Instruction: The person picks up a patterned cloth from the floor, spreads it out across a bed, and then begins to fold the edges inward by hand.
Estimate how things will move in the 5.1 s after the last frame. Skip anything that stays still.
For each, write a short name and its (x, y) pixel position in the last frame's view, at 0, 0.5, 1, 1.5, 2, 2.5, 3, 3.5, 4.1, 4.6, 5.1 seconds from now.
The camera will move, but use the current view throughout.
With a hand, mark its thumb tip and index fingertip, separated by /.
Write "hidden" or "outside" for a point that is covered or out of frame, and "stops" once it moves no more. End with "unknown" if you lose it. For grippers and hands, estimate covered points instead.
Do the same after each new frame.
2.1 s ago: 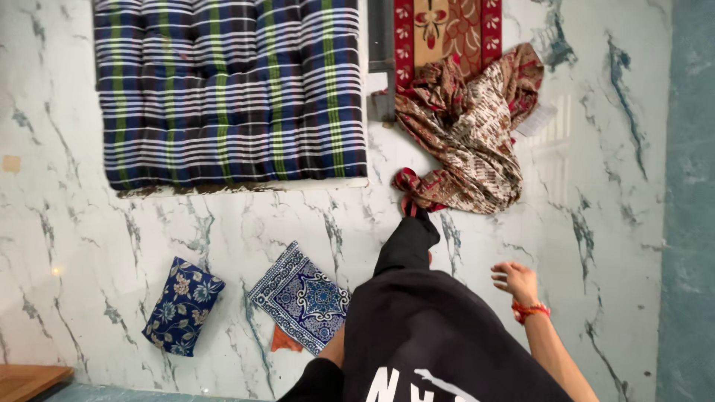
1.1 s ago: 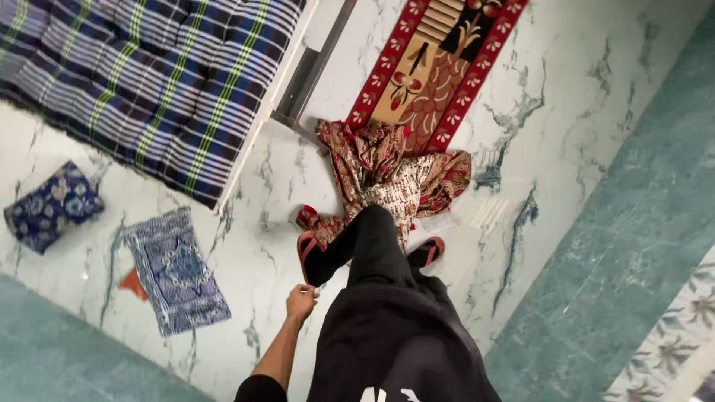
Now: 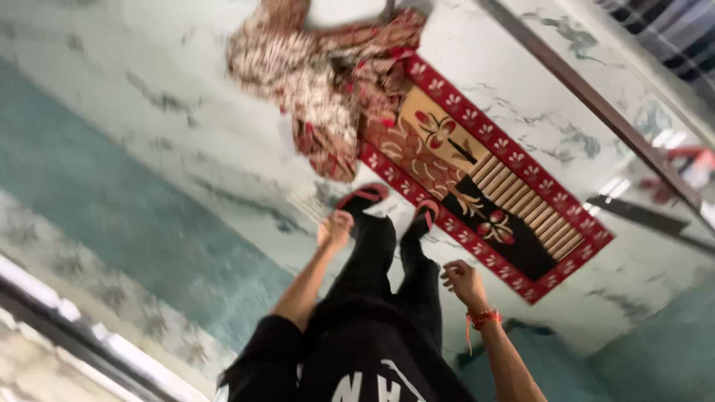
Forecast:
red and cream patterned bedsheet: (318, 89) (318, 89) (350, 126) (335, 121) (378, 129) (417, 80) (432, 90) (463, 76) outside outside outside
left hand: (352, 214)/(353, 222) (390, 257)/(390, 261) (367, 171)/(362, 173) (410, 194)/(418, 193) (395, 156)/(410, 156) outside (453, 148)/(426, 123) outside (542, 8)/outside outside outside
right hand: (450, 277)/(447, 279) (462, 252)/(464, 254) (362, 169)/(368, 162) (397, 184)/(404, 182) (440, 120)/(435, 120) (440, 79)/(443, 34) (556, 51)/(551, 59) (574, 36)/(576, 20) outside outside outside

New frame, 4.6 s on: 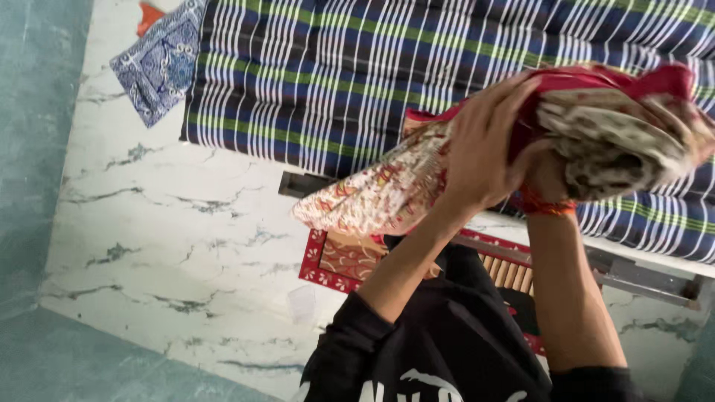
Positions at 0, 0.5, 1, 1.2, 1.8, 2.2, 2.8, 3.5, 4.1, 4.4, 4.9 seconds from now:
red and cream patterned bedsheet: (525, 128) (636, 61) (636, 84) (592, 106) (529, 35) (509, 98) (509, 74) (487, 82) (376, 84) (361, 79) (314, 30)
left hand: (543, 150)/(522, 91) (590, 16)/(585, 3) (588, 139)/(600, 98) (527, 188)/(538, 163) unknown
right hand: (573, 114)/(542, 92) outside (669, 172)/(661, 170) (551, 191)/(554, 194) (488, 64)/(495, 46) (441, 145)/(457, 142) (390, 76)/(390, 73) (385, 112)/(378, 111) (307, 159)/(326, 145) (290, 176)/(309, 163) (273, 42)/(262, 34)

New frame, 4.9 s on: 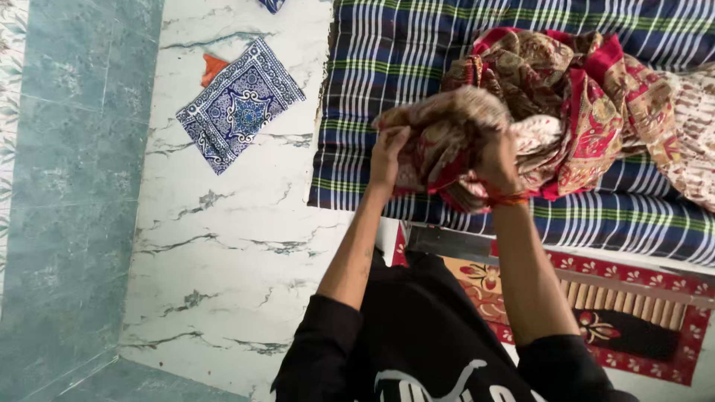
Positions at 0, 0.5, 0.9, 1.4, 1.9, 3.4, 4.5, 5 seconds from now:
red and cream patterned bedsheet: (547, 117) (494, 135) (446, 140) (414, 149) (383, 54) (373, 36) (393, 22) (396, 31)
left hand: (413, 135)/(419, 129) (334, 126)/(339, 137) (338, 154)/(338, 147) (281, 144)/(288, 137) outside outside (306, 46)/(327, 37) (283, 13)/(297, 28)
right hand: (482, 126)/(466, 117) (420, 195)/(428, 192) (348, 167)/(349, 167) (299, 151)/(298, 148) (279, 72)/(280, 68) (274, 57)/(274, 60) (270, 14)/(278, 15) (380, 103)/(365, 110)

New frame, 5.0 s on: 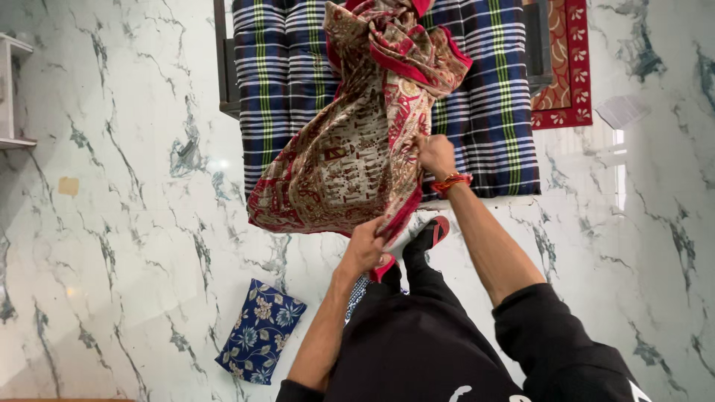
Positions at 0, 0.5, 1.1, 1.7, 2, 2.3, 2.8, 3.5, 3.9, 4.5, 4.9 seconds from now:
red and cream patterned bedsheet: (363, 128) (387, 130) (388, 132) (426, 128) (422, 135) (416, 126) (419, 116) (415, 116) (365, 120) (290, 112) (285, 104)
left hand: (381, 232)/(389, 217) (435, 211)/(420, 189) (413, 202)/(407, 187) (493, 205)/(489, 175) (481, 249)/(480, 244) (458, 215)/(455, 207) (326, 152)/(313, 137) (296, 161)/(307, 171) (176, 80)/(186, 79) (216, 92)/(233, 108) (214, 30)/(228, 42)
right hand: (419, 137)/(425, 154) (427, 246)/(426, 257) (501, 155)/(497, 155) (582, 207)/(565, 193) (576, 219)/(589, 219) (456, 209)/(459, 206) (359, 181)/(358, 181) (284, 188)/(284, 187) (293, 146)/(295, 153) (208, 97)/(215, 95) (185, 100)/(201, 97)

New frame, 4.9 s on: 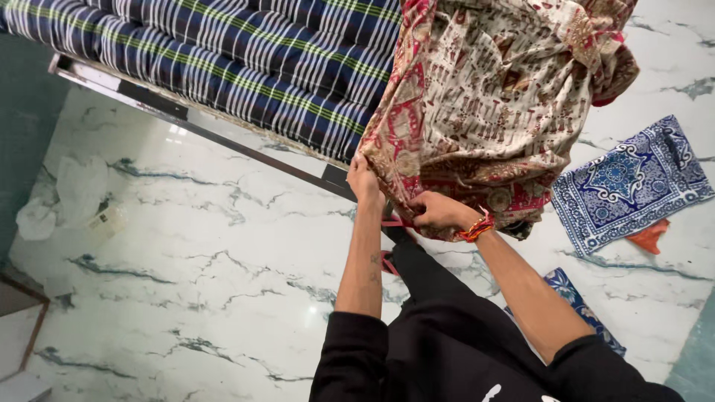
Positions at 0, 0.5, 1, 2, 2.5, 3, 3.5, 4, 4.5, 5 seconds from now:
red and cream patterned bedsheet: (492, 100) (451, 63) (401, 36) outside outside outside outside outside outside outside
left hand: (358, 153)/(369, 150) (322, 120)/(340, 135) (277, 60)/(287, 64) (194, 33)/(208, 42) (116, 9)/(128, 7) (38, 33)/(55, 28) outside/(5, 6) outside outside outside
right hand: (413, 215)/(410, 201) (326, 111)/(332, 119) (317, 58)/(326, 72) outside (132, 27)/(147, 36) (67, 10)/(87, 20) outside/(5, 37) outside outside outside

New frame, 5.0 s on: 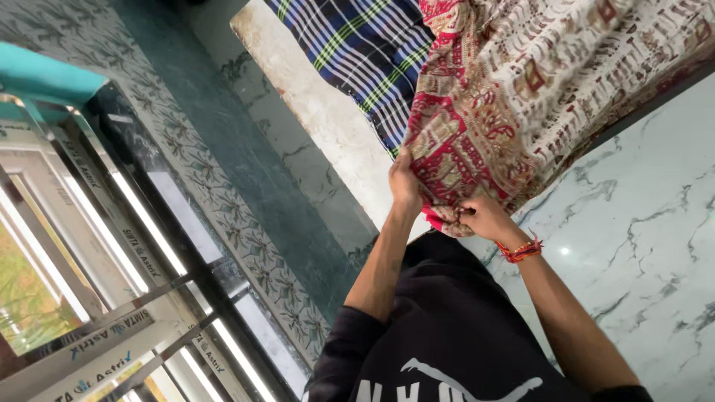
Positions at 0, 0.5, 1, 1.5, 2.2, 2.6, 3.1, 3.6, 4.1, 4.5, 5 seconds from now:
red and cream patterned bedsheet: (542, 84) (515, 62) (467, 65) (484, 12) (451, 18) (424, 28) outside outside outside (391, 21) (377, 6)
left hand: (404, 152)/(417, 149) (421, 215)/(412, 210) (389, 34)/(403, 38) (358, 93)/(360, 102) outside (279, 39)/(286, 45) outside outside outside outside outside
right hand: (460, 220)/(461, 215) (411, 168)/(429, 159) (405, 193)/(406, 186) (339, 98)/(363, 91) (338, 105)/(351, 109) (311, 58)/(317, 64) (307, 68)/(315, 79) outside outside (280, 41)/(278, 48) outside

